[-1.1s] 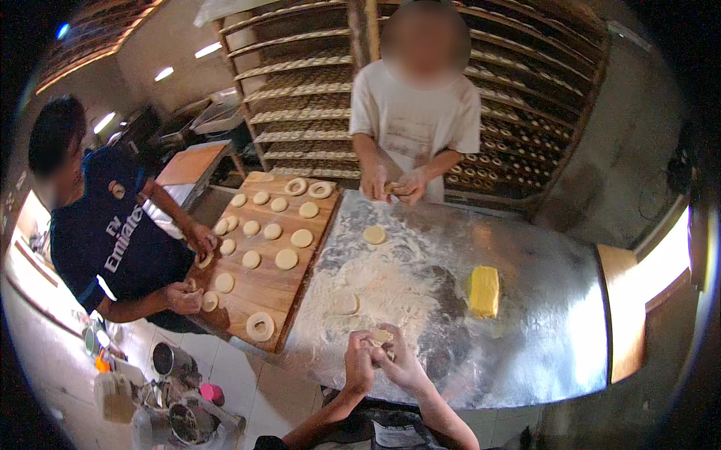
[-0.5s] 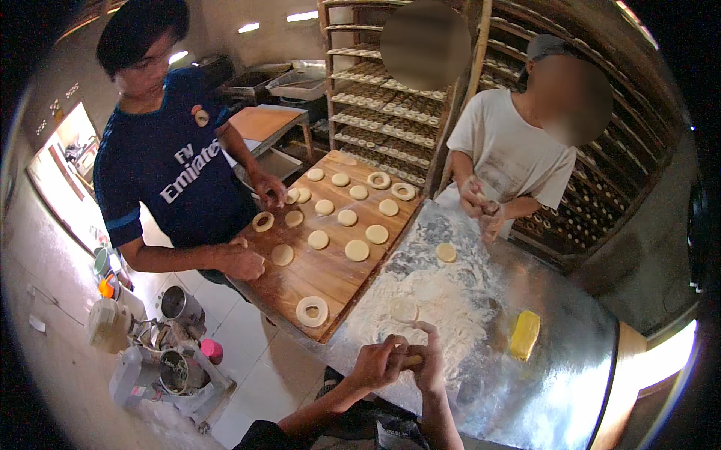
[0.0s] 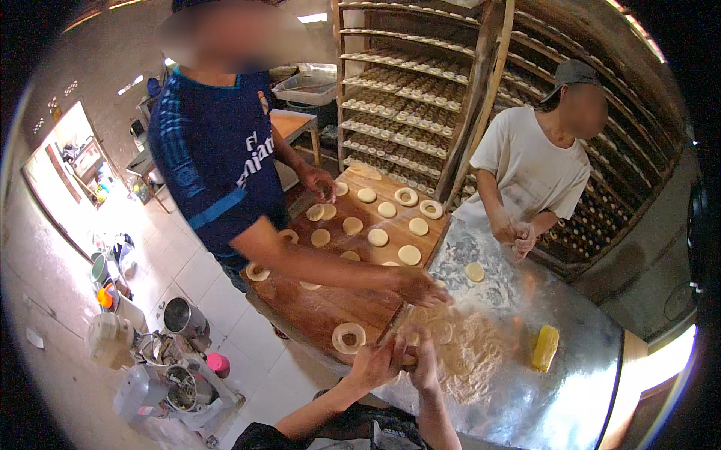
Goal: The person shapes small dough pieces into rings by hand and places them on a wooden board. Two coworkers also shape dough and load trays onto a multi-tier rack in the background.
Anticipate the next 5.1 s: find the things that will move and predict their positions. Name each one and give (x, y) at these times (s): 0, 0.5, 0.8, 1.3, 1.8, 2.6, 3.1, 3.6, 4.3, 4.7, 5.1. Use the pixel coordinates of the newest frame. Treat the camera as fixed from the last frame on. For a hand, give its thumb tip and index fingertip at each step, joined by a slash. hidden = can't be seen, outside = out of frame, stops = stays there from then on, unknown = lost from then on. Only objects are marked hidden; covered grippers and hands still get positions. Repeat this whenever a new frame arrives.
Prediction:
dough piece shaped into a ring: (408, 358) (384, 333) (372, 307) stops
round dough piece: (409, 254) (409, 254) (409, 254) (409, 254) (389, 273) (445, 317) (478, 343) (483, 340) (481, 343) (493, 350) (490, 359)
round dough piece: (350, 258) (350, 258) (350, 258) (350, 258) (356, 263) (356, 264) (445, 307) (464, 321) stops
left hand: (404, 348)/(397, 335) (374, 308)/(373, 310) (373, 288)/(373, 274) (364, 290)/(357, 274) (355, 265)/(354, 258) (357, 263)/(356, 258) (445, 313)/(445, 305) (402, 309)/(408, 294) (367, 303)/(371, 289) (371, 317)/(373, 303) (469, 366)/(465, 359)
right hand: (407, 345)/(400, 326) (394, 314)/(393, 313) (394, 292)/(405, 283) (385, 298)/(404, 283) (390, 274)/(397, 269) (381, 285)/(382, 274) (472, 343)/(475, 340) (473, 348)/(484, 336) (475, 346)/(482, 337) (480, 352)/(486, 339) (468, 363)/(480, 344)

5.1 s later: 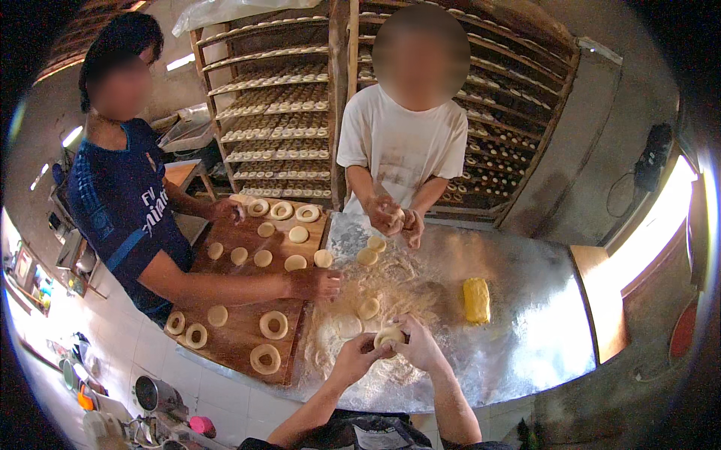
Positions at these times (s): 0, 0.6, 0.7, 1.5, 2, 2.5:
round dough piece: (389, 337) (393, 345) (391, 344) (379, 357) (321, 318) (302, 293)
left hand: (387, 347)/(383, 341) (393, 351)/(388, 340) (385, 348)/(381, 332) (362, 347)/(361, 342) (314, 311)/(313, 309) (291, 280)/(292, 278)
right hand: (388, 344)/(394, 323) (393, 337)/(404, 311) (392, 348)/(392, 325) (394, 332)/(360, 332) (325, 303)/(317, 296) (304, 275)/(300, 269)

